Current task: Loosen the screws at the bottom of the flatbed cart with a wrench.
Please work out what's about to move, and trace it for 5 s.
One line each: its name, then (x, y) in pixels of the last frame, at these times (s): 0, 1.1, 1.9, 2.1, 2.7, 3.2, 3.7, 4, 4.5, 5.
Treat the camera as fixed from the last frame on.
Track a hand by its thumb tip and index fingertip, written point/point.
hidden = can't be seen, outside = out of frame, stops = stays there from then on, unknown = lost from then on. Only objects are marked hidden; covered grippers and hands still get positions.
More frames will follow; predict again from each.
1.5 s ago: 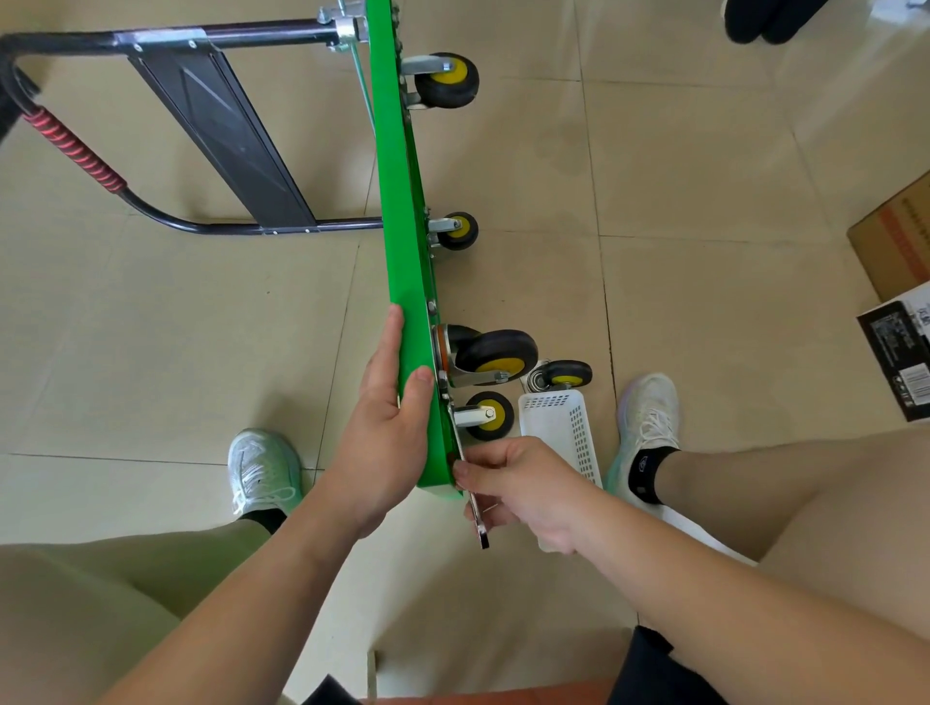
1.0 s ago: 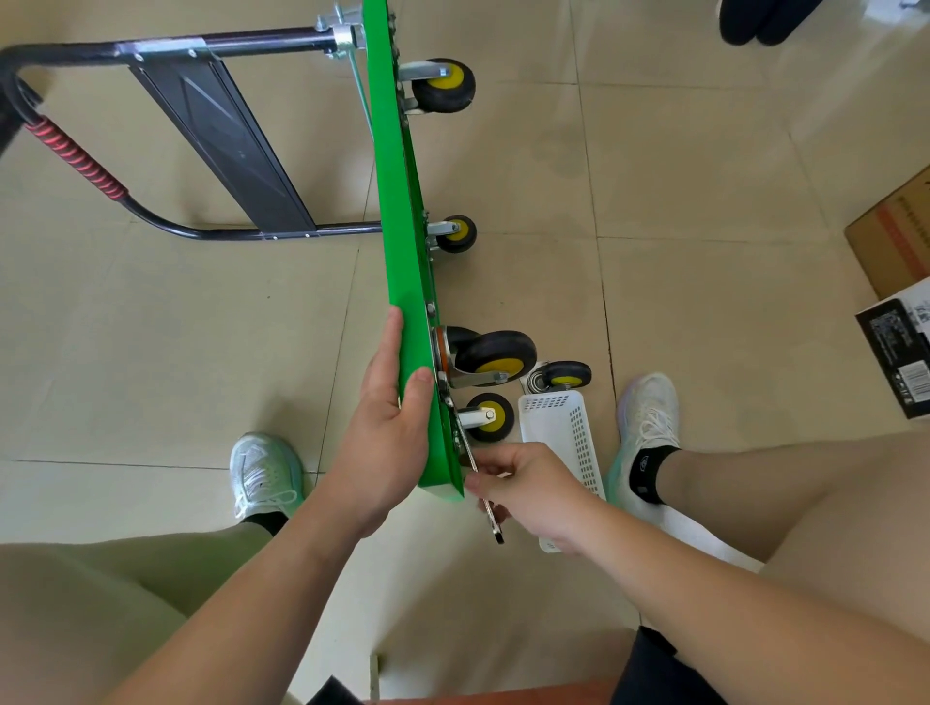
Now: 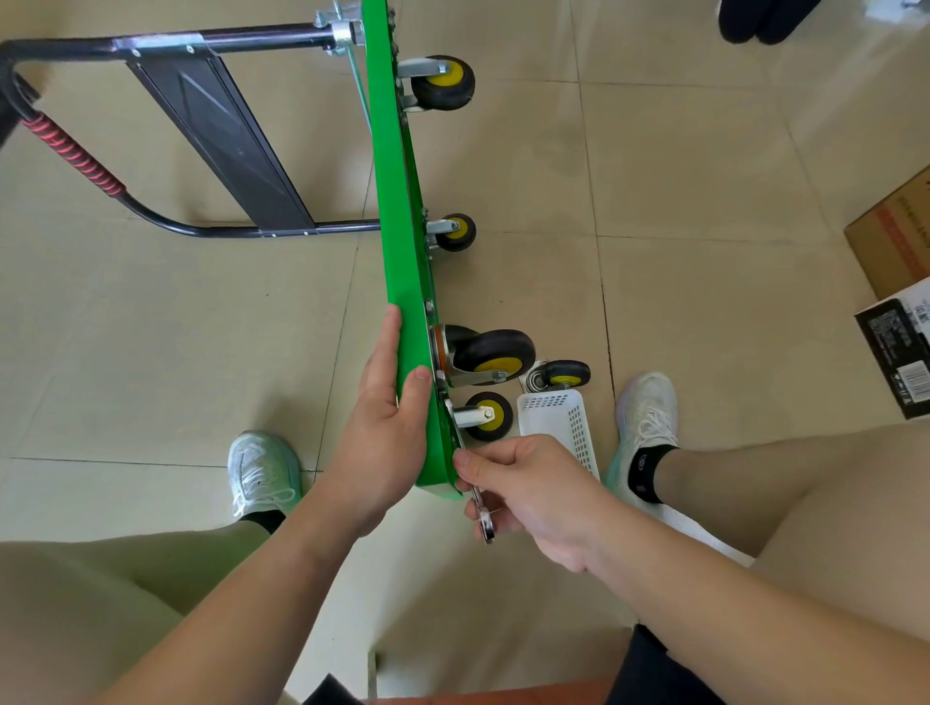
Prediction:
silver wrench: (468, 475) (480, 493) (463, 464) (468, 454) (478, 487) (469, 486) (474, 481) (476, 477) (476, 489) (475, 477)
right hand: (454, 457)/(446, 470) (462, 490)/(449, 472) (443, 439)/(433, 462) (447, 433)/(439, 457) (468, 496)/(461, 465) (452, 480)/(448, 465) (456, 475)/(450, 461) (461, 480)/(457, 454) (460, 487)/(454, 465) (461, 481)/(458, 452)

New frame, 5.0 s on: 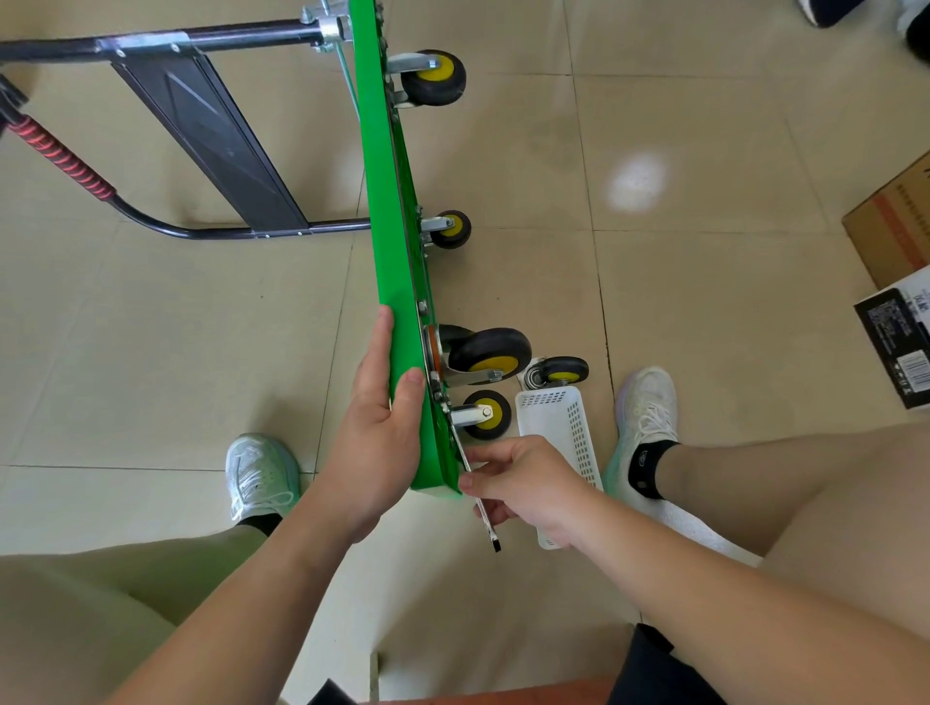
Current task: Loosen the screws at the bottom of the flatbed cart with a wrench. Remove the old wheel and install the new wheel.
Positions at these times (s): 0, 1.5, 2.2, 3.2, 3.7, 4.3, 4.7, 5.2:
silver wrench: (472, 478) (541, 451) (564, 413) (530, 371) stops
left hand: (415, 364)/(386, 298) (405, 336)/(393, 270) (415, 330)/(406, 257) (439, 328)/(427, 230) (430, 348)/(424, 242) (440, 348)/(424, 241) (440, 345)/(420, 234) (428, 346)/(410, 225)
right hand: (458, 482)/(455, 453) (525, 457)/(537, 457) (556, 418)/(561, 417) (453, 275)/(445, 270) (413, 304)/(417, 301) stops

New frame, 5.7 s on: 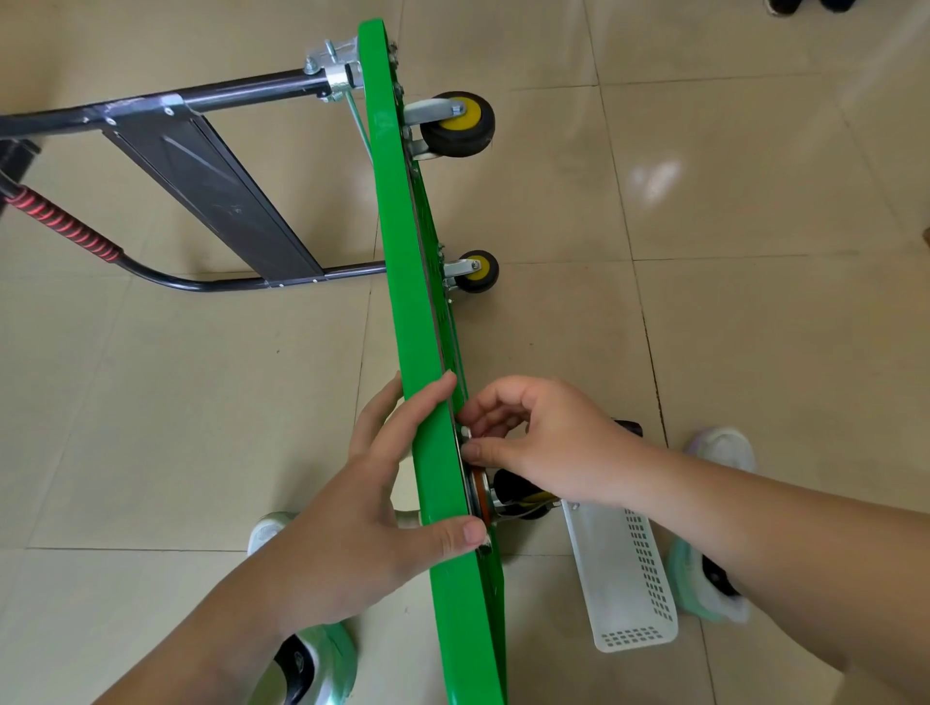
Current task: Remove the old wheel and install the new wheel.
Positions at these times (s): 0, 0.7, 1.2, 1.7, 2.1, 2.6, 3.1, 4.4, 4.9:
small metal nut: (464, 433) (464, 433) (530, 409) (589, 531) (617, 588) stops
left hand: (486, 542)/(451, 372) (486, 541)/(452, 373) (488, 551)/(455, 377) (485, 544)/(461, 377) (496, 524)/(452, 370) (486, 539)/(447, 368) (487, 550)/(450, 369) (483, 550)/(451, 373) (491, 541)/(453, 376)
right hand: (459, 448)/(457, 420) (457, 438)/(453, 426) (523, 432)/(522, 400) (625, 558)/(631, 545) (641, 447)/(636, 437) (462, 430)/(479, 443) (462, 429)/(472, 435) (457, 446)/(462, 438) (456, 439)/(465, 442)

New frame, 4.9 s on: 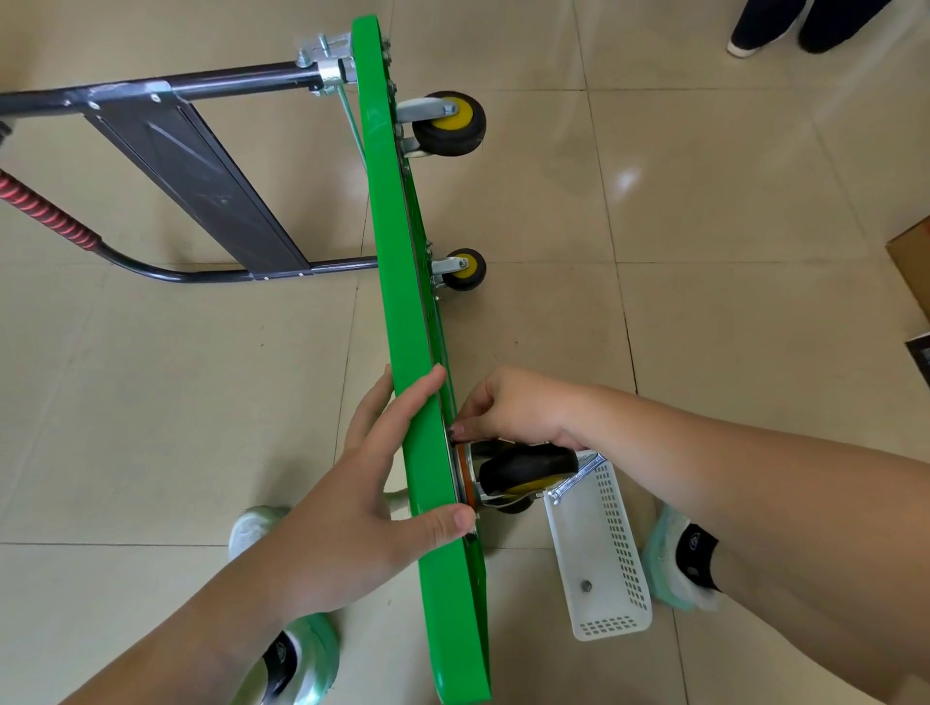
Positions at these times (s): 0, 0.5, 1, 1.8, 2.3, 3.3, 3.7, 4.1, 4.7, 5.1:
small metal nut: (455, 432) (454, 429) (493, 395) hidden hidden hidden hidden hidden hidden hidden
left hand: (478, 525)/(444, 368) (477, 514)/(437, 373) (482, 506)/(446, 381) (447, 511)/(441, 427) (445, 536)/(443, 459) stops
right hand: (443, 431)/(452, 435) (446, 438)/(448, 428) (493, 398)/(497, 398) (616, 556)/(605, 552) (468, 516)/(464, 529) (454, 526)/(447, 513) (456, 522)/(443, 514) stops

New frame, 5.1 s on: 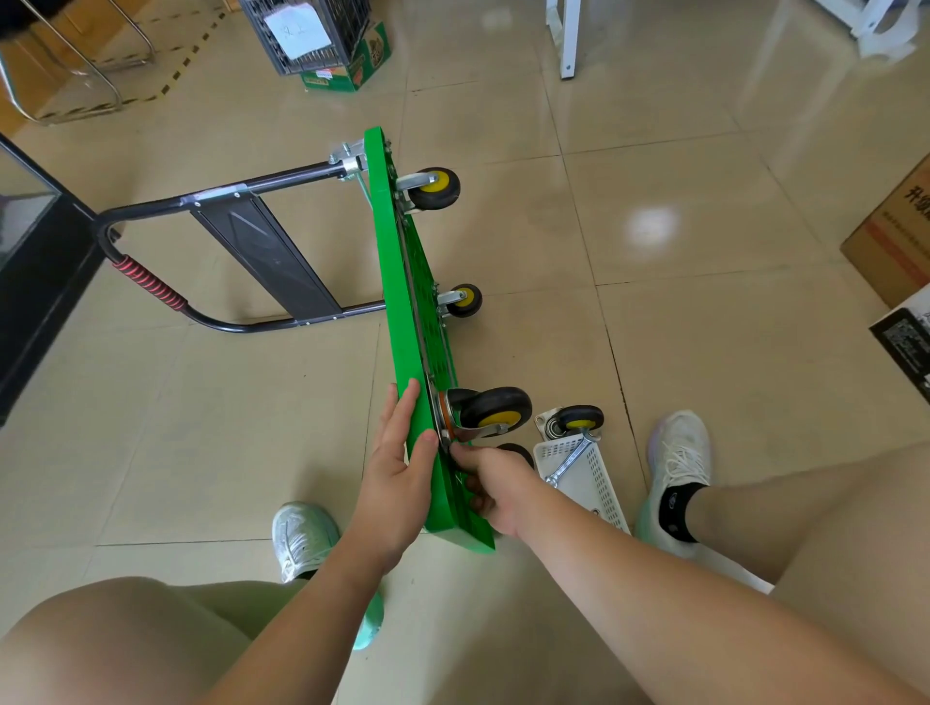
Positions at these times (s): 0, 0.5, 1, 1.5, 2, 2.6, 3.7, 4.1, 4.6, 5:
small metal nut: (455, 451) (456, 451) (449, 451) (455, 452) (526, 474) hidden hidden hidden hidden hidden
right hand: (445, 451)/(441, 452) (448, 453)/(441, 450) (444, 448)/(437, 449) (449, 457)/(440, 446) (522, 480)/(524, 475) (574, 517)/(573, 514) (447, 431)/(443, 436) (445, 439)/(446, 430) (443, 430)/(447, 430) (446, 430)/(449, 428)

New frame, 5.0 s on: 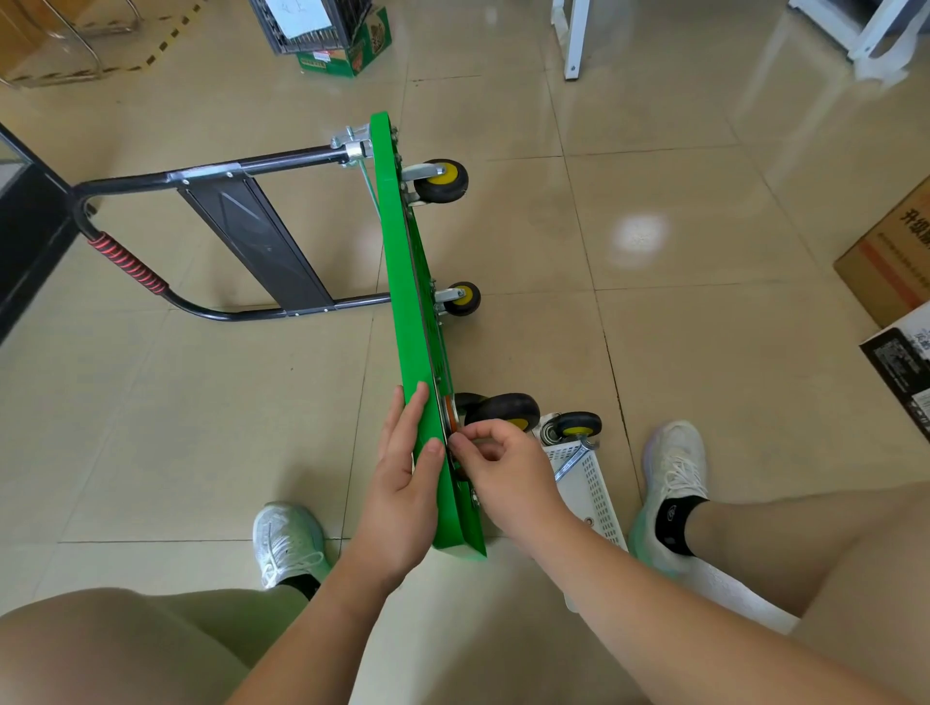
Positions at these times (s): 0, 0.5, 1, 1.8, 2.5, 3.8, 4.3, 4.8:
black and yellow swivel caster with orange ring: (497, 411) (497, 411) (497, 411) (497, 411) (481, 405) (511, 328) (499, 337) (504, 301)
small metal nut: (456, 433) (455, 434) (505, 448) (623, 548) (623, 548) hidden hidden hidden
left hand: (430, 437)/(426, 382) (430, 436)/(428, 381) (436, 435)/(432, 380) (436, 435)/(431, 377) (457, 427)/(433, 353) (436, 368)/(436, 297) unknown
right hand: (451, 437)/(454, 434) (451, 440)/(452, 432) (502, 458)/(502, 439) (571, 486)/(560, 453) (470, 448)/(453, 384) (504, 386)/(511, 381) (501, 397)/(510, 396) (553, 413)/(554, 379)

